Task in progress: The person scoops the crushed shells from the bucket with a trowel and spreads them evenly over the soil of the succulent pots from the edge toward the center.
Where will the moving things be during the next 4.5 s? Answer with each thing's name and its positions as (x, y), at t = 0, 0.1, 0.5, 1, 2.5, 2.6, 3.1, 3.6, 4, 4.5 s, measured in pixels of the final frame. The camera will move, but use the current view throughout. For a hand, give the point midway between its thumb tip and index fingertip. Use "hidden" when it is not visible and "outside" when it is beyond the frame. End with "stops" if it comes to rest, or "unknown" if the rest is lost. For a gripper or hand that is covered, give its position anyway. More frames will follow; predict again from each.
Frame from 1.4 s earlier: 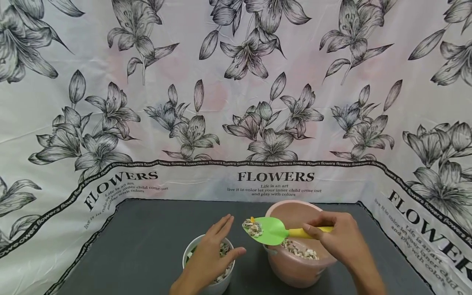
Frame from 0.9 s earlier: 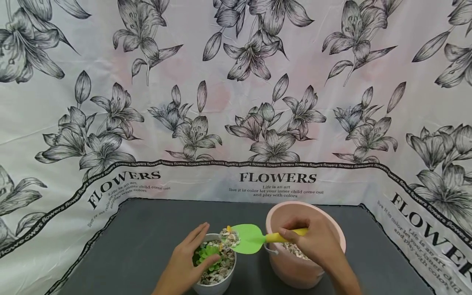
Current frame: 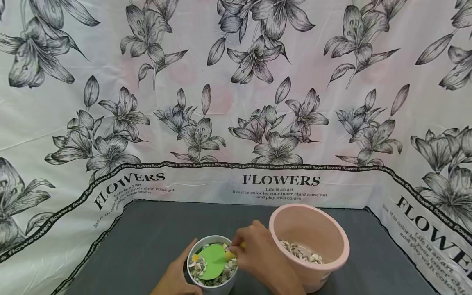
green trowel with yellow handle: (217, 259) (215, 258) (214, 254) (212, 247) (316, 235) (313, 239) (305, 243) (303, 240) (311, 234) (314, 230)
left hand: (205, 253) (206, 253) (209, 259) (207, 260) (266, 236) (277, 237) (289, 249) (288, 250) (287, 242) (288, 242)
right hand: (237, 249) (233, 250) (230, 250) (232, 245) (333, 234) (333, 237) (318, 237) (320, 231) (335, 229) (340, 226)

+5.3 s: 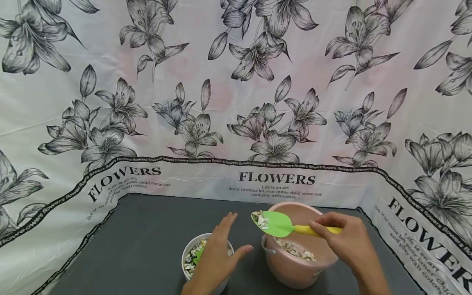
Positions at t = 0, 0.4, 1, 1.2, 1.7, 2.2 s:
green trowel with yellow handle: (285, 226) (262, 229) (231, 242) (223, 247) (214, 241) (278, 212)
left hand: (249, 228) (225, 232) (206, 244) (205, 244) (204, 244) (206, 249)
right hand: (313, 223) (289, 223) (253, 232) (241, 236) (229, 234) (288, 216)

